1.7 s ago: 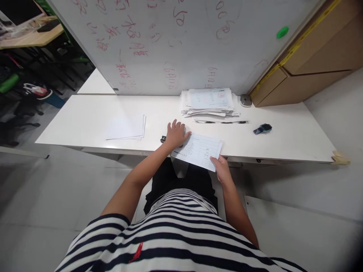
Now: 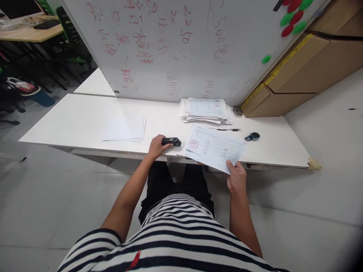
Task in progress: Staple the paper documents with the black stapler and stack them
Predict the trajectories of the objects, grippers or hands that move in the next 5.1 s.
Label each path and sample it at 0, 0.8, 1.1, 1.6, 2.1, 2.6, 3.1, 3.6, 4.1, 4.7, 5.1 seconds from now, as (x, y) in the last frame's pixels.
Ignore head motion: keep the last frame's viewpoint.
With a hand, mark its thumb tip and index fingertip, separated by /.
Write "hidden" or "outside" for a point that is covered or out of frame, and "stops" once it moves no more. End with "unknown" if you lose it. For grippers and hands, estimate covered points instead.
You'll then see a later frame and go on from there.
pale blue document with red stamp: (213, 149) (208, 150) (210, 141) (205, 107) stops
left hand: (172, 144)/(166, 140) (172, 145)/(166, 141) (172, 145)/(166, 141) (173, 145)/(166, 141) (173, 145)/(167, 141) (142, 128)/(141, 125) (140, 135)/(135, 130) (132, 134)/(128, 130) (138, 136)/(127, 127) (135, 134)/(130, 131) (133, 134)/(130, 132)
right hand: (227, 161)/(227, 156) (222, 161)/(221, 158) (225, 148)/(224, 146) (218, 100)/(221, 96) (205, 142)/(208, 136) (204, 145)/(206, 139) stops

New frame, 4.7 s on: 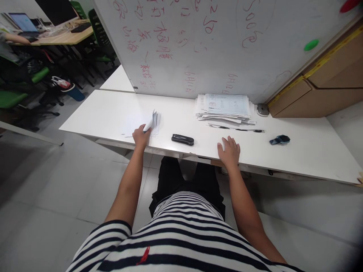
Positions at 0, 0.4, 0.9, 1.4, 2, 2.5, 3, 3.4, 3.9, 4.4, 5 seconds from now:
pale blue document with black logo: (144, 123) (144, 123) (134, 115) (196, 133) (215, 145) (217, 143) (218, 157) (217, 158) (210, 155) (206, 155) (206, 155)
left hand: (150, 129)/(146, 125) (149, 128)/(146, 126) (137, 122)/(136, 122) (171, 137)/(174, 129) (191, 145)/(192, 138) (200, 147)/(200, 148) (193, 144)/(189, 138) (188, 144)/(186, 137) (187, 145)/(185, 138) (183, 146)/(185, 139) (203, 132)/(197, 122)
right hand: (220, 144)/(222, 139) (220, 144)/(223, 139) (219, 144)/(222, 139) (216, 151)/(211, 138) (229, 148)/(230, 145) (227, 147)/(224, 145) (229, 167)/(227, 168) (229, 166)/(227, 166) (222, 163)/(220, 163) (218, 162)/(216, 161) (216, 163)/(215, 164)

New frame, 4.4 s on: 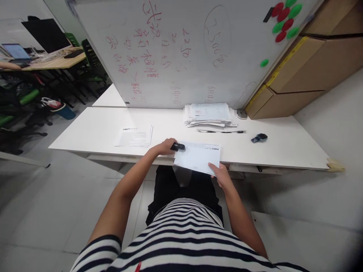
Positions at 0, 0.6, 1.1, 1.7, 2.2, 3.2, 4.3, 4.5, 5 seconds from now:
pale blue document with black logo: (197, 158) (197, 159) (197, 160) (209, 157) (202, 160) hidden (212, 111) stops
left hand: (175, 152)/(177, 145) (192, 138)/(186, 129) (184, 129)/(183, 127) (176, 148)/(173, 142) (172, 147)/(172, 143) (174, 145)/(171, 140) stops
right hand: (208, 163)/(208, 163) (207, 165)/(207, 166) (207, 165)/(206, 165) (221, 164)/(221, 163) (217, 165)/(216, 165) unknown

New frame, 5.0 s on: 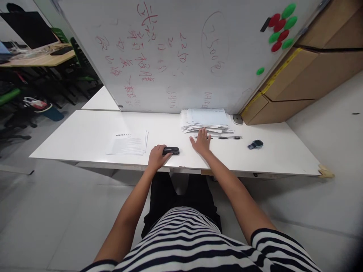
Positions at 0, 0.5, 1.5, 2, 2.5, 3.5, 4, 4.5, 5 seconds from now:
white printed document with black logo: (128, 143) (128, 143) (132, 143) (133, 141) (136, 141) (148, 139) (195, 166) stops
left hand: (171, 153)/(167, 147) (171, 154)/(167, 144) (138, 148)/(134, 146) (134, 148)/(128, 144) (133, 148)/(130, 147) (153, 154)/(155, 151) (196, 183)/(199, 179) (194, 179)/(194, 178) (199, 189)/(198, 177)
right hand: (192, 138)/(201, 130) (194, 139)/(200, 130) (192, 157)/(194, 148) unknown

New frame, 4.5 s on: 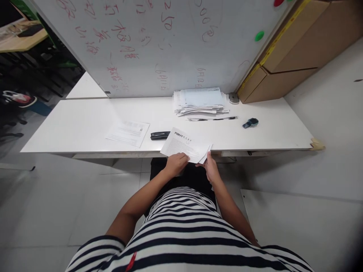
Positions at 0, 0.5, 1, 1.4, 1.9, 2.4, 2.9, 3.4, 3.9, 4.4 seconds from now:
white printed document with black logo: (186, 147) (188, 147) (200, 148) (190, 139) (197, 139) (192, 132) (191, 132) (191, 132) (201, 143) (207, 141)
left hand: (188, 160)/(189, 160) (193, 170)/(192, 159) (178, 145)/(173, 135) (176, 144)/(173, 142) (180, 144)/(180, 146) (179, 143)/(177, 147) (179, 143)/(178, 145) (179, 143)/(178, 145) (186, 148)/(185, 144) (167, 137)/(164, 132)
right hand: (208, 151)/(198, 155) (205, 154)/(201, 153) (212, 151)/(209, 149) (205, 149)/(202, 149) (227, 136)/(225, 132) (249, 124)/(254, 120) (251, 124)/(251, 120) (249, 123)/(265, 117) (215, 148)/(213, 143) (219, 150)/(217, 147)

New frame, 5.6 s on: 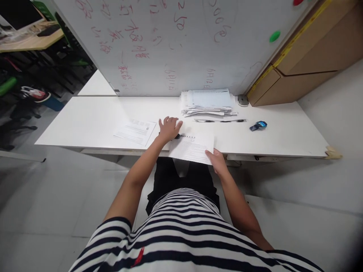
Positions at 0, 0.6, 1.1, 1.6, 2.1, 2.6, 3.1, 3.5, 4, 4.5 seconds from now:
black stapler: (171, 136) (171, 135) (173, 135) (172, 135) (173, 135) (172, 136) (170, 135) (166, 130) stops
white printed document with black logo: (192, 147) (191, 147) (191, 147) (191, 147) (191, 147) (191, 147) (197, 147) (216, 148) (213, 95) (213, 97)
left hand: (179, 124)/(179, 121) (181, 123)/(179, 118) (180, 122)/(178, 117) (180, 122)/(178, 118) (180, 123)/(178, 118) (175, 130)/(175, 122) (171, 137)/(170, 132) (169, 133)/(167, 127) (181, 144)/(182, 138) (181, 143)/(182, 138)
right hand: (206, 150)/(204, 147) (259, 126)/(266, 121) (257, 127)/(266, 121) (258, 127)/(262, 122) (257, 127)/(266, 121) (244, 140)/(251, 133) (215, 157)/(213, 157) (233, 160)/(231, 159) (229, 98)/(228, 97) (258, 126)/(270, 122)

